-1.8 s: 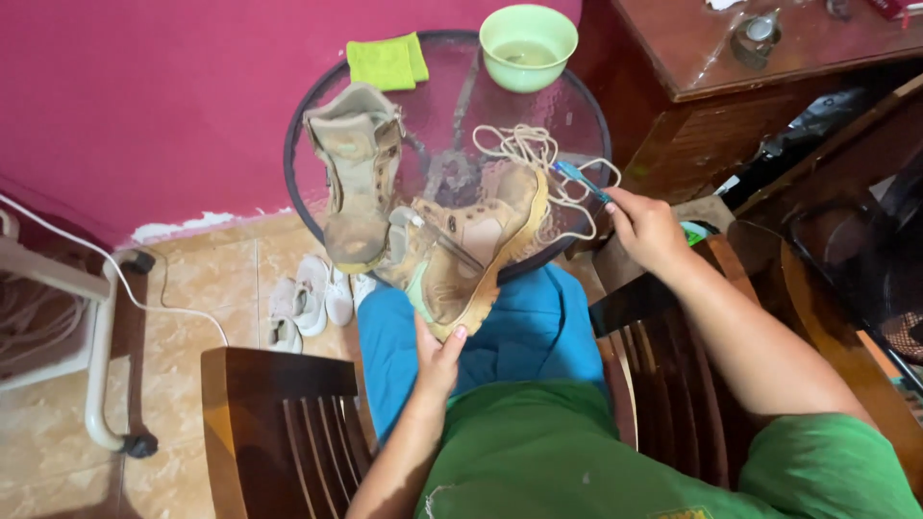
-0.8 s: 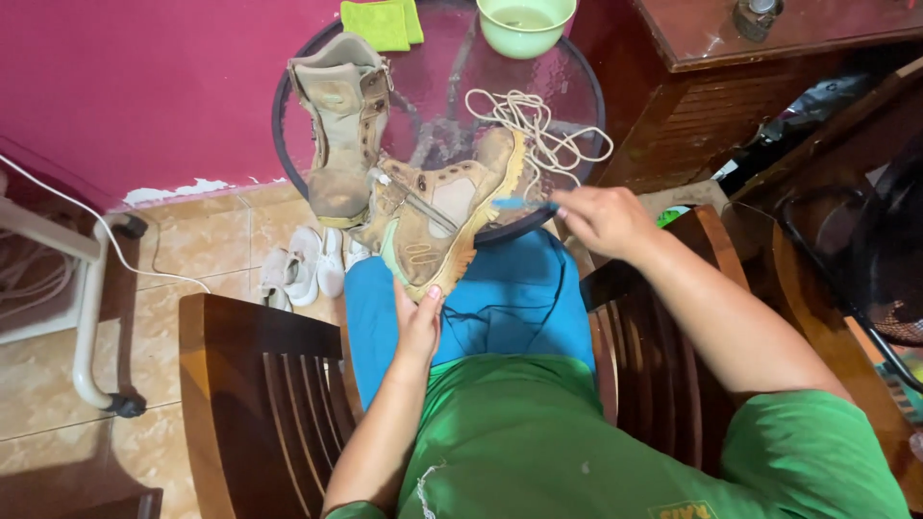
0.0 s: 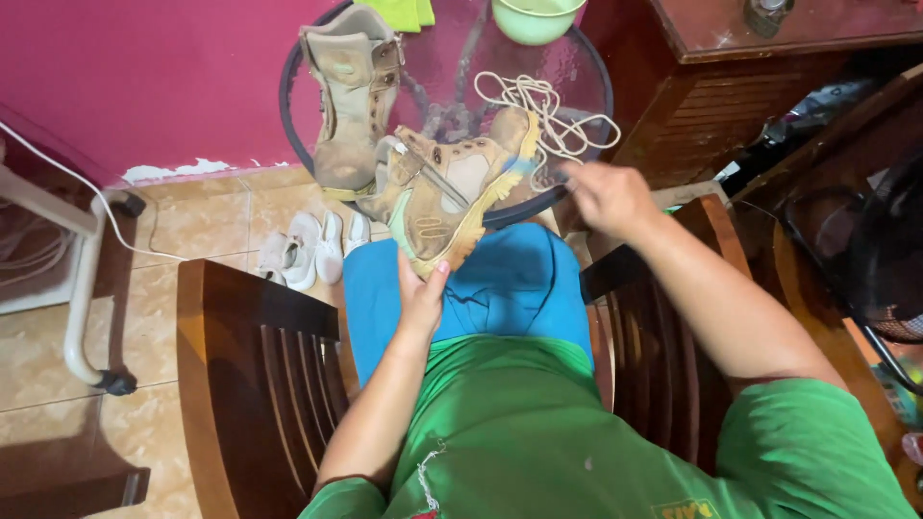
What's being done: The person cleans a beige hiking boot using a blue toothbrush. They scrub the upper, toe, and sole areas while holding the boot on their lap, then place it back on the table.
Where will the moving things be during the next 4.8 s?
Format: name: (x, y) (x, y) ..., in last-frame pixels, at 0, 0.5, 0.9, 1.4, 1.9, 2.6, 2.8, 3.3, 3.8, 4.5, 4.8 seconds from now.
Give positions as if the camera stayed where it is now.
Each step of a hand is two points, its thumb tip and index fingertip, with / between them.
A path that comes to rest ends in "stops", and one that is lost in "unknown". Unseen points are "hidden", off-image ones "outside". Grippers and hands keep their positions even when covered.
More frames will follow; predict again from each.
beige hiking boot: (454, 187) (449, 184) (452, 186) (453, 186) (453, 187) (453, 185) (450, 184) (450, 187) (450, 188) (453, 186) (478, 190)
blue toothbrush: (538, 170) (571, 129) (573, 128) (580, 133) (578, 130) (552, 169) (596, 126) (551, 174) (600, 119) (604, 118) (581, 138)
left hand: (446, 258)/(406, 225) (439, 254)/(407, 224) (441, 257)/(401, 222) (436, 255)/(395, 228) (440, 257)/(395, 229) (423, 257)/(384, 230) (417, 255)/(381, 231) (415, 257)/(381, 230) (416, 258)/(382, 224) (419, 260)/(385, 222) (424, 248)/(398, 192)
right hand: (567, 183)/(560, 168) (591, 159)/(582, 141) (592, 158)/(581, 142) (601, 162)/(593, 146) (599, 162)/(592, 145) (576, 190)/(569, 176) (613, 157)/(602, 141) (576, 188)/(563, 173) (617, 150)/(606, 134) (605, 149)/(595, 149) (577, 180)/(575, 138)

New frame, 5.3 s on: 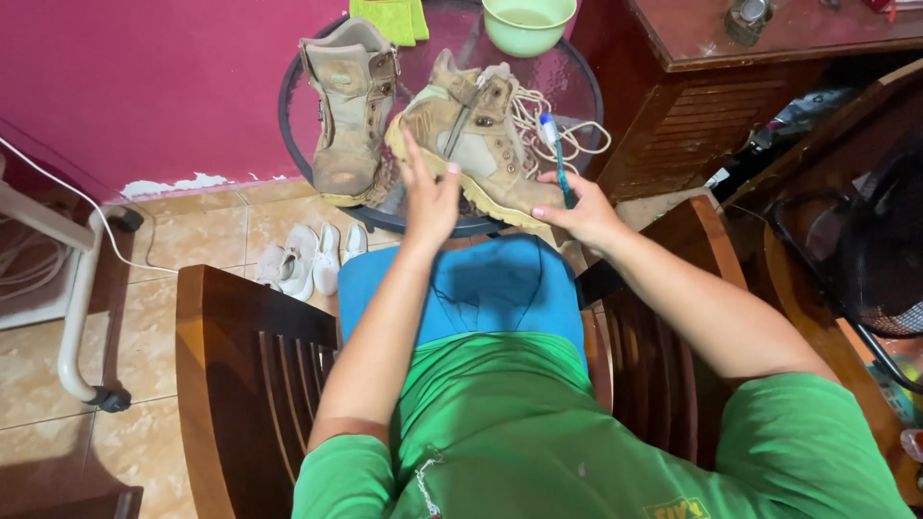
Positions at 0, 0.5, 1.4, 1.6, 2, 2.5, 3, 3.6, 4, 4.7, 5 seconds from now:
beige hiking boot: (476, 144) (482, 139) (424, 151) (430, 153) (432, 157) (436, 160) (426, 167) (427, 173) (430, 175) (420, 178) (440, 180)
blue toothbrush: (558, 157) (559, 158) (517, 199) (498, 229) (506, 229) (484, 242) (509, 195) (501, 206) (480, 251) (515, 184) (491, 249)
left hand: (452, 169)/(405, 127) (542, 238)/(513, 175) (470, 234)/(426, 196) (465, 238)/(425, 199) (465, 245)/(425, 204) (447, 258)/(424, 207) (424, 245)/(395, 216) (444, 255)/(417, 222) (451, 262)/(421, 222) (435, 265)/(402, 227) (455, 268)/(421, 235)
right hand: (528, 217)/(537, 181) (546, 187)/(543, 183) (540, 210)/(527, 196) (518, 239)/(506, 223) (518, 240)/(507, 221) (500, 252)/(489, 237) (525, 219)/(516, 203) (517, 228)/(507, 211) (495, 265)/(485, 248) (532, 205)/(521, 192) (505, 256)/(493, 241)

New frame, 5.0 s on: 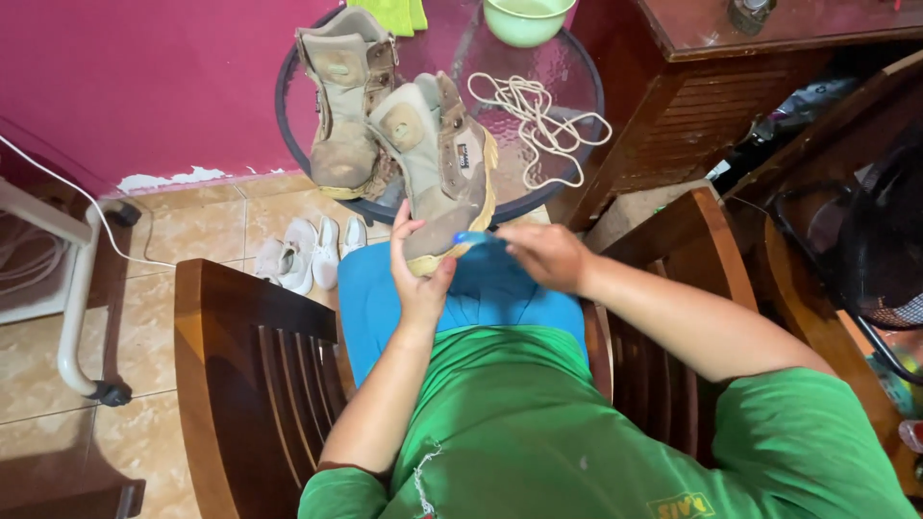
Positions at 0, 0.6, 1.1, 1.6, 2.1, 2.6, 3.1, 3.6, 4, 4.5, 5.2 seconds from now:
blue toothbrush: (492, 241) (517, 181) (523, 175) (533, 162) (507, 193) (508, 193) (527, 172) (500, 208) (502, 206) (522, 170) (508, 203)
left hand: (456, 259)/(421, 226) (420, 268)/(404, 230) (414, 275)/(405, 232) (392, 265)/(391, 228) (390, 260)/(394, 222) (399, 259)/(397, 221) (402, 243)/(385, 214) (421, 243)/(402, 216) stops
right hand: (506, 247)/(494, 233) (533, 198)/(524, 181) (537, 196)/(530, 180) (542, 187)/(533, 174) (522, 217)/(512, 202) (517, 215)/(508, 198) (541, 196)/(528, 184) (519, 226)/(510, 208) (518, 225)/(510, 206) (534, 199)/(526, 181) (518, 229)/(510, 217)

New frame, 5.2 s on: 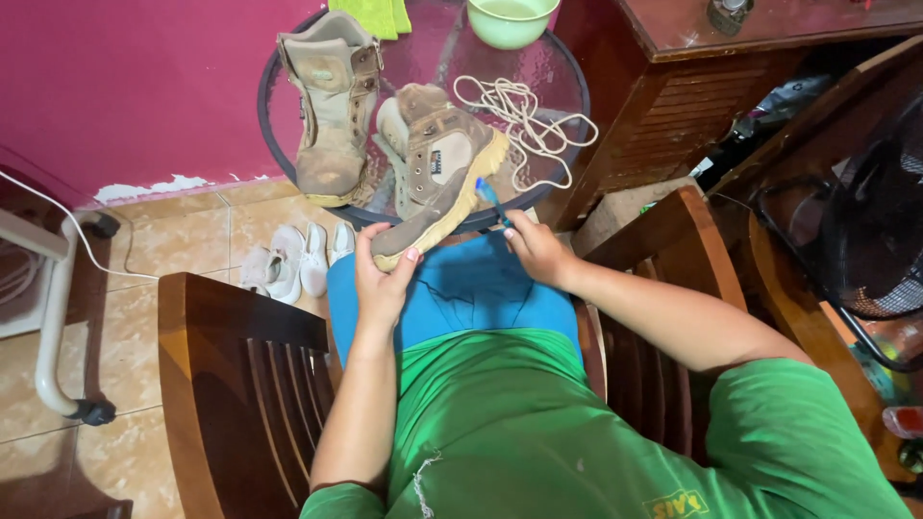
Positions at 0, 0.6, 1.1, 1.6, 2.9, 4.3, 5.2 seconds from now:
blue toothbrush: (496, 206) (496, 199) (505, 189) (546, 143) (535, 150) (482, 227) (515, 184)
left hand: (412, 247)/(386, 225) (416, 250)/(389, 226) (408, 247)/(387, 227) (402, 258)/(372, 222) (399, 254)/(371, 222) (443, 251)/(402, 228) (441, 253)/(403, 230)
right hand: (506, 232)/(498, 220) (509, 228)/(499, 217) (517, 217)/(509, 209) (556, 172)/(547, 157) (553, 174)/(543, 160) (508, 241)/(495, 224) (532, 206)/(520, 188)

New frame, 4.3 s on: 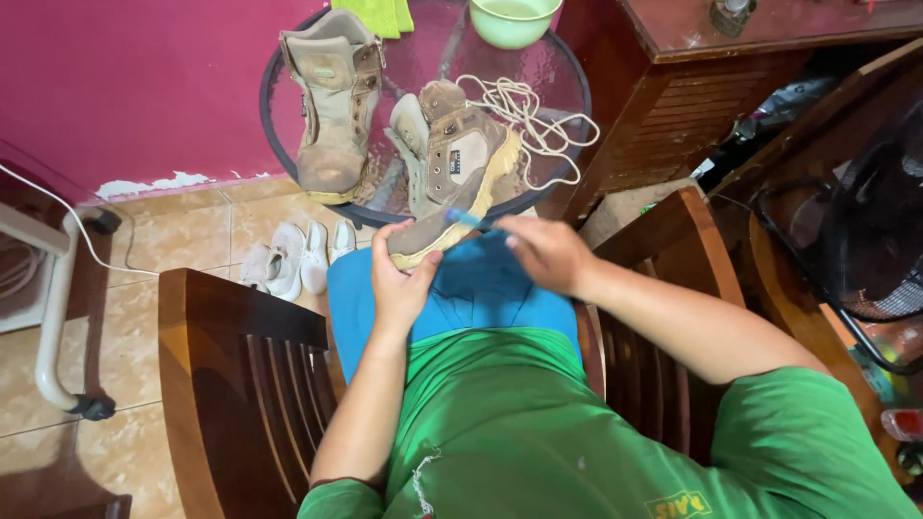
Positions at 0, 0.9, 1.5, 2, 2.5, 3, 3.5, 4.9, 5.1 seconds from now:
blue toothbrush: (482, 225) (515, 183) (510, 185) (528, 156) (545, 145) (549, 143) (540, 147) (546, 149) (543, 140)
right hand: (507, 239)/(495, 223) (532, 205)/(519, 187) (528, 207)/(517, 189) (542, 186)/(532, 169) (565, 171)/(558, 153) (568, 173)/(558, 157) (557, 174)/(549, 157) (561, 176)/(552, 168) (559, 171)/(549, 157)

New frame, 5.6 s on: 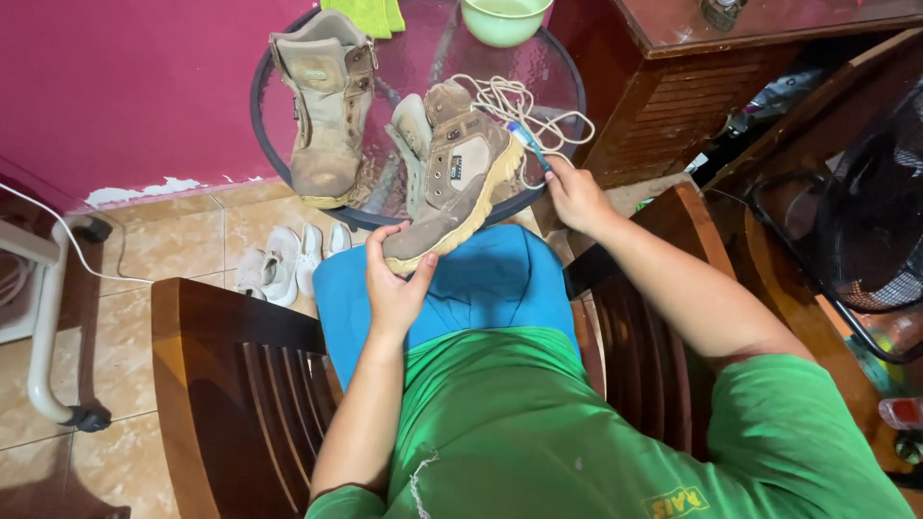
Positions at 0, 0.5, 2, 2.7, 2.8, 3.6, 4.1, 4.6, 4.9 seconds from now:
blue toothbrush: (534, 147) (534, 146) (508, 183) (504, 184) (477, 236) (493, 202) (489, 201) (502, 172) (541, 141)
right hand: (548, 173)/(537, 162) (549, 175)/(539, 160) (532, 206)/(517, 184) (528, 207)/(513, 187) (504, 243)/(488, 228) (515, 214)/(502, 196) (516, 214)/(499, 196) (521, 196)/(511, 175) (557, 169)/(547, 155)

